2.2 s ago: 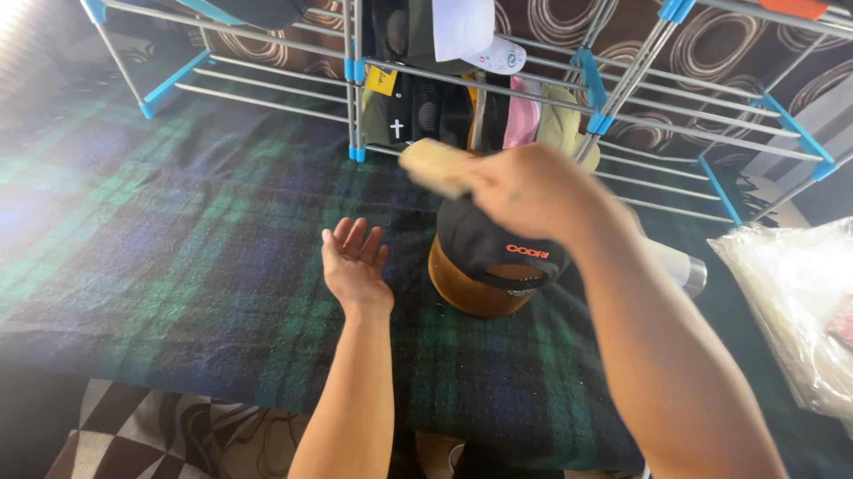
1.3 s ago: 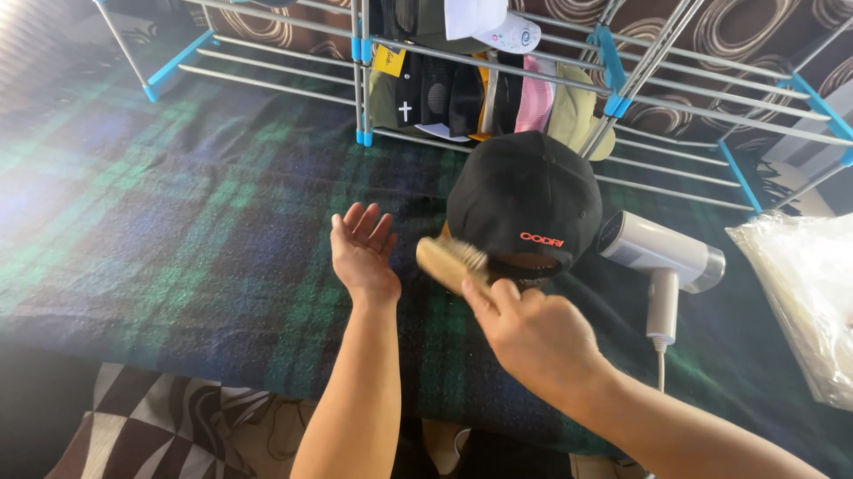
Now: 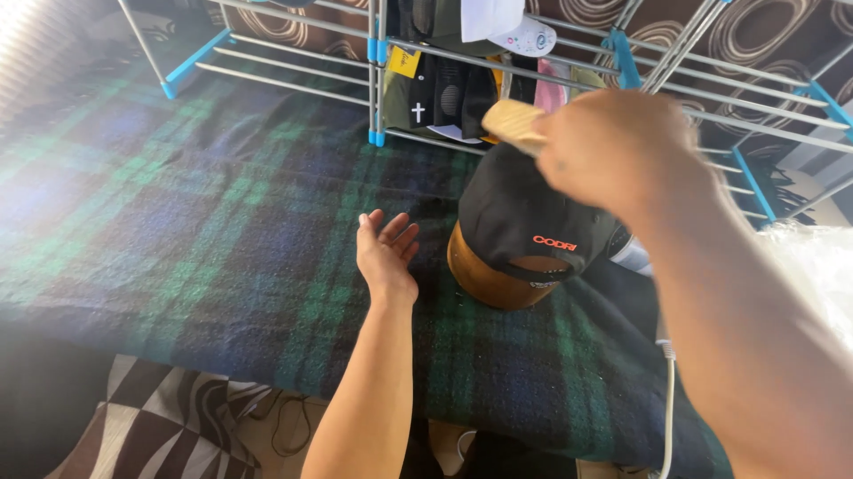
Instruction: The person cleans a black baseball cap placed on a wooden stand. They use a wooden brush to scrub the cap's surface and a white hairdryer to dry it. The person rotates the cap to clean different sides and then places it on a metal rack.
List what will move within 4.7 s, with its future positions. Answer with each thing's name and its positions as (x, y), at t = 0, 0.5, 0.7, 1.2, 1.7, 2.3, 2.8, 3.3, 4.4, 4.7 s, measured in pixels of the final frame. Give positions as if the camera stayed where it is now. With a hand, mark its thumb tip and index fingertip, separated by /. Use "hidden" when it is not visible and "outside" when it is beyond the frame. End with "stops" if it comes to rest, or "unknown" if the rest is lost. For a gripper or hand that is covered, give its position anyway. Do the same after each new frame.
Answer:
wooden brush: (536, 133) (485, 231) (483, 280) (522, 133) (574, 158) (473, 291) (553, 244) (696, 191) (616, 163) (511, 251)
left hand: (361, 217)/(378, 213) (339, 227)/(357, 215) (344, 227)/(361, 213) (347, 226)/(363, 212) (351, 224)/(366, 209) (345, 227)/(359, 212) (409, 215)/(412, 193) (463, 226)/(462, 206) (442, 219)/(446, 203) (399, 216)/(406, 197)
right hand: (566, 140)/(573, 160) (553, 270)/(502, 230) (529, 309)/(495, 280) (549, 162)/(549, 172) (599, 191)/(562, 169) (510, 320)/(477, 289) (563, 289)/(563, 246) (714, 247)/(727, 190) (644, 203)/(637, 153) (565, 283)/(518, 247)

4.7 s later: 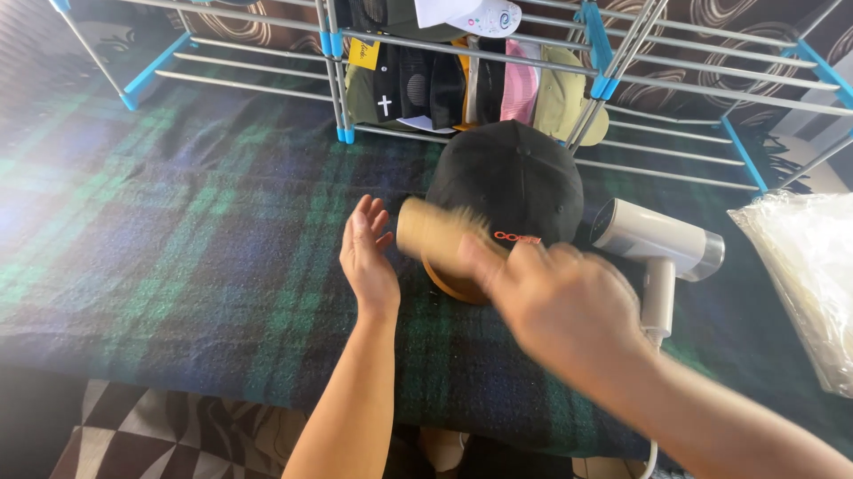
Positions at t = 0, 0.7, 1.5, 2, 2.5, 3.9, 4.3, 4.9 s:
wooden brush: (467, 249) (501, 224) (632, 255) (620, 227) (612, 170) (630, 213) (598, 252) (597, 296)
left hand: (356, 218)/(367, 197) (325, 223)/(337, 200) (429, 229)/(425, 204) stops
right hand: (525, 279)/(472, 244) (529, 263)/(512, 210) (624, 294)/(646, 255) (624, 261)/(639, 232) (634, 193)/(635, 173) (642, 234)/(633, 216) (601, 288)/(609, 256) (591, 319)/(614, 291)

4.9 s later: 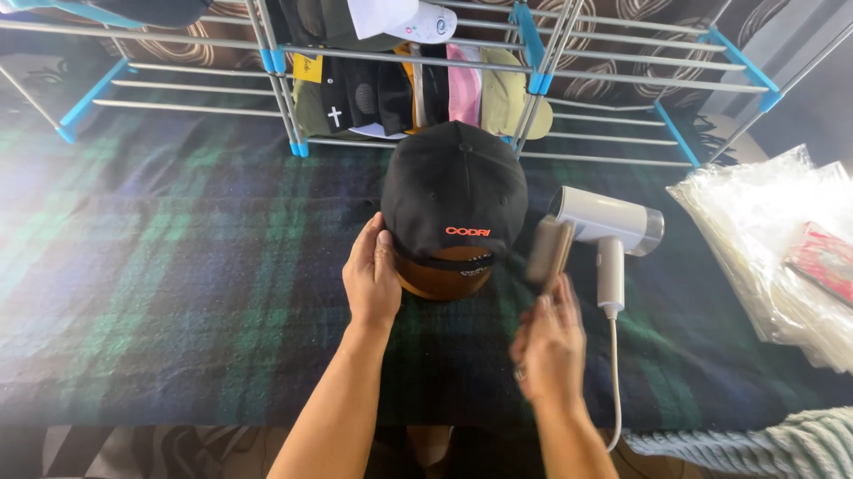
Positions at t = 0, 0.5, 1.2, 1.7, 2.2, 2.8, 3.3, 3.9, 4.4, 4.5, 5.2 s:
wooden brush: (548, 279) (558, 179) (557, 190) (543, 248) (541, 284) (535, 184) (393, 314) (379, 197) (348, 306) (333, 230) (300, 237)
left hand: (381, 235)/(379, 216) (383, 236)/(382, 217) (382, 234)/(383, 217) (380, 235)/(381, 219) (385, 236)/(386, 219) (383, 235)/(384, 222) (367, 230)/(379, 223) (314, 233)/(331, 222) (281, 244)/(299, 223) (276, 244)/(295, 223) (225, 258)/(233, 232)
right hand: (544, 302)/(563, 274) (560, 147)/(554, 131) (563, 205)/(561, 186) (521, 292)/(544, 250) (537, 308)/(556, 281) (565, 197)/(562, 164) (476, 320)/(441, 303) (456, 226)/(431, 181) (453, 325)/(410, 293) (462, 265)/(437, 220) (406, 247)/(383, 236)

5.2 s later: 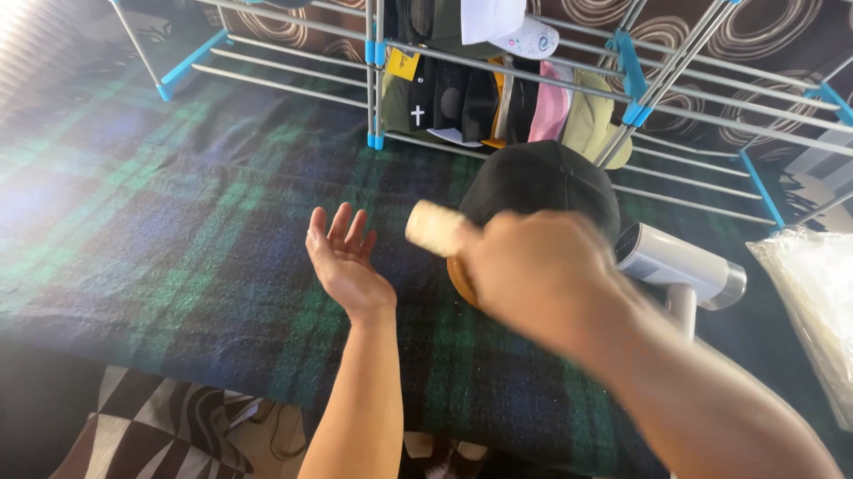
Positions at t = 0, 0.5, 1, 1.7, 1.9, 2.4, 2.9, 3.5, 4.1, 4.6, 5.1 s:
wooden brush: (460, 237) (449, 264) (524, 326) (787, 309) (736, 315) (725, 312) stops
white hairdryer: (681, 271) (681, 271) (681, 271) (681, 271) (681, 271) (689, 271) (834, 285) (407, 89) (496, 81) (535, 94) (439, 113)
left hand: (309, 236)/(317, 211) (316, 236)/(323, 209) (335, 231)/(342, 204) (447, 231)/(447, 213) (440, 229)/(442, 210) (445, 229)/(445, 212) (619, 339)/(618, 306) (433, 141)/(440, 153) (511, 117)/(492, 121) (533, 115)/(485, 108) (449, 154)/(428, 156)
right hand: (498, 258)/(469, 241) (467, 290)/(458, 290) (517, 367)/(479, 331) (647, 339)/(641, 330) (648, 332)/(643, 335) (665, 302)/(687, 303) (753, 356)/outside (489, 334)/(487, 290) (622, 203)/(617, 189) (625, 203)/(615, 190) (620, 203)/(610, 190)

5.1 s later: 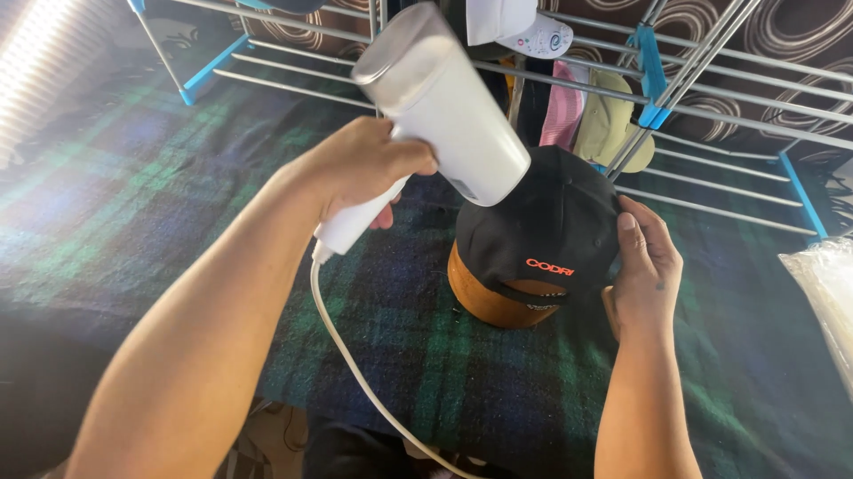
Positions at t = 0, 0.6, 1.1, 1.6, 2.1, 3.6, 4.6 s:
white hairdryer: (429, 122) (392, 222) (373, 189) (575, 142) (424, 263) (406, 284) (412, 297)
left hand: (429, 166)/(415, 166) (400, 249)/(398, 268) (387, 234)/(381, 246) (511, 185)/(470, 214) (441, 294)/(434, 263) (436, 309)/(440, 327) (444, 326)/(440, 312)

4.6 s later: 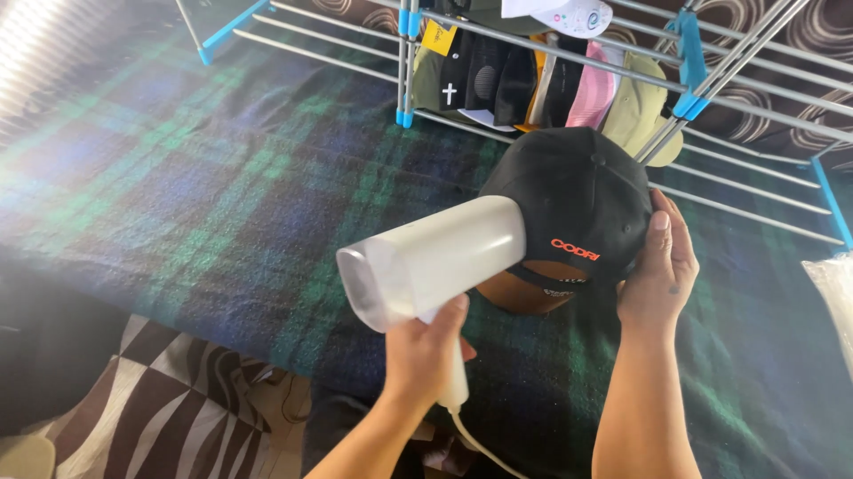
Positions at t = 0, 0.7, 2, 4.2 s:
white hairdryer: (431, 270) (595, 78) (395, 223) (747, 223)
left hand: (461, 303)/(455, 289) (580, 104)/(534, 90) (406, 253)/(398, 268) (644, 271)/(611, 235)
right hand: (662, 214)/(650, 194) (664, 216)/(655, 194) (662, 210)/(651, 193) (637, 276)/(625, 283)

